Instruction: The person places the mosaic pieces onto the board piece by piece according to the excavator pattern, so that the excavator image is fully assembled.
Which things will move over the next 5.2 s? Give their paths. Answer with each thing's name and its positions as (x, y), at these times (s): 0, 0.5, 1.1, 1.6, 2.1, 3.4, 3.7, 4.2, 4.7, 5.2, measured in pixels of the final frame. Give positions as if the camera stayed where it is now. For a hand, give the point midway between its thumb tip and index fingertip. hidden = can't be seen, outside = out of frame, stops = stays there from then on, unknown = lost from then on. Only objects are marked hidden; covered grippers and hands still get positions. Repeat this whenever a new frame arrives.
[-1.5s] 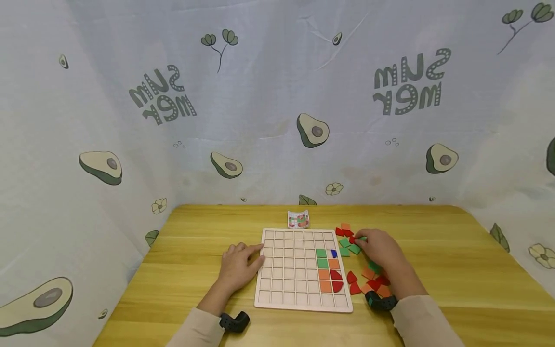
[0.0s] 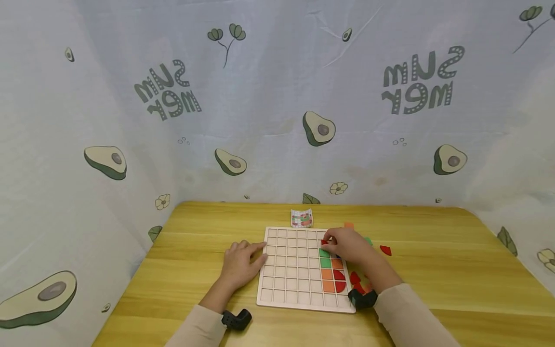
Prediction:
orange square tile: (349, 225) (349, 225) (349, 225) (349, 225) (349, 225) (325, 234) (316, 242) stops
right hand: (334, 248) (334, 247) (335, 246) (364, 224) (365, 230) (337, 238) (329, 245) (325, 246) (327, 241) (354, 228)

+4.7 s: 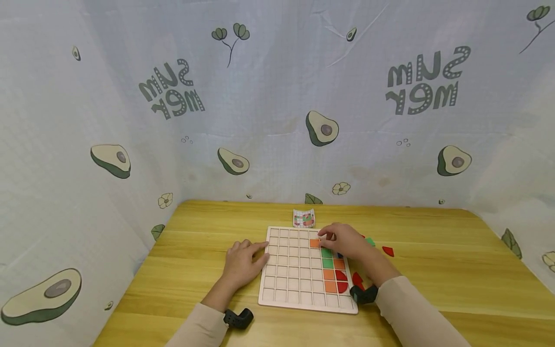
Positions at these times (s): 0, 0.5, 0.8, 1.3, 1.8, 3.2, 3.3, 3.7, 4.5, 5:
red quarter-circle tile: (346, 232) (346, 232) (345, 232) (346, 232) (352, 235) (305, 241) stops
right hand: (330, 242) (357, 229) (356, 235) (356, 237) (362, 238) (317, 245) (316, 246) (317, 246) (341, 236) (374, 236)

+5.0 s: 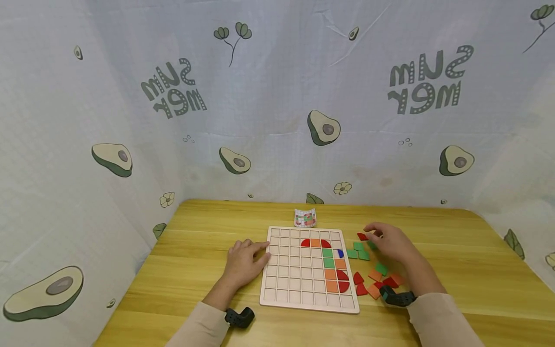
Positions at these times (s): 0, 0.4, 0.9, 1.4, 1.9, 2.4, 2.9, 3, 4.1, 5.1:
red quarter-circle tile: (362, 236) (363, 235) (361, 236) (355, 235) (324, 248) (317, 252) stops
green square tile: (372, 245) (372, 245) (372, 245) (372, 245) (372, 245) (372, 245) (372, 245) (372, 245) (373, 244) (360, 244)
right hand: (376, 236) (375, 241) (375, 241) (368, 239) (336, 251) (327, 257) (328, 255) (331, 251) (388, 246) (375, 248)

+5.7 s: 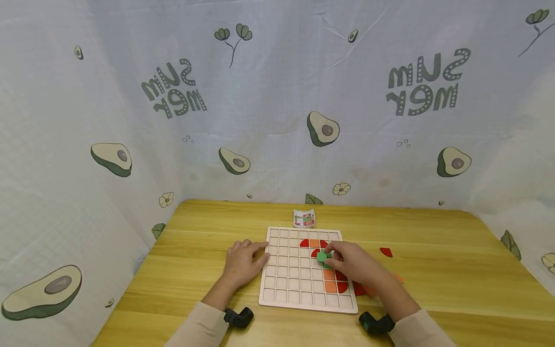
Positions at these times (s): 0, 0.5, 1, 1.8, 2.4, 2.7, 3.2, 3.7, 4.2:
orange square tile: (374, 275) (374, 275) (374, 275) (374, 275) (366, 270) (366, 267) (333, 266) (317, 268) (318, 270)
right hand: (336, 261) (331, 265) (329, 266) (370, 255) (376, 276) (378, 273) (346, 271) (329, 272) (336, 265)

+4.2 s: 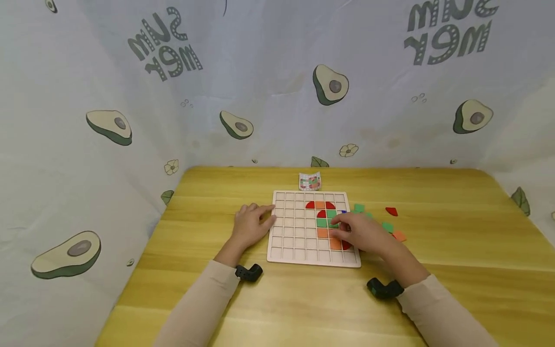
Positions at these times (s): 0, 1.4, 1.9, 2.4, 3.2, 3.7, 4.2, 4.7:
orange square tile: hidden (377, 250) (378, 248) (351, 247) (324, 248) stops
right hand: (341, 231) (390, 257) (393, 257) (365, 255) (338, 253) (339, 252) (380, 221) (410, 216)

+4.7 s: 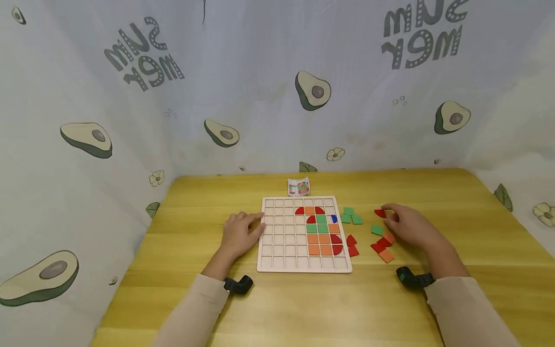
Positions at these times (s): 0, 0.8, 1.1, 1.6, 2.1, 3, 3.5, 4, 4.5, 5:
red quarter-circle tile: (380, 213) (375, 218) (374, 218) (369, 216) (338, 218) (303, 238) stops
right hand: (395, 217) (388, 219) (388, 221) (382, 219) (354, 222) (315, 240) (312, 241) (325, 231) (356, 229) (362, 241)

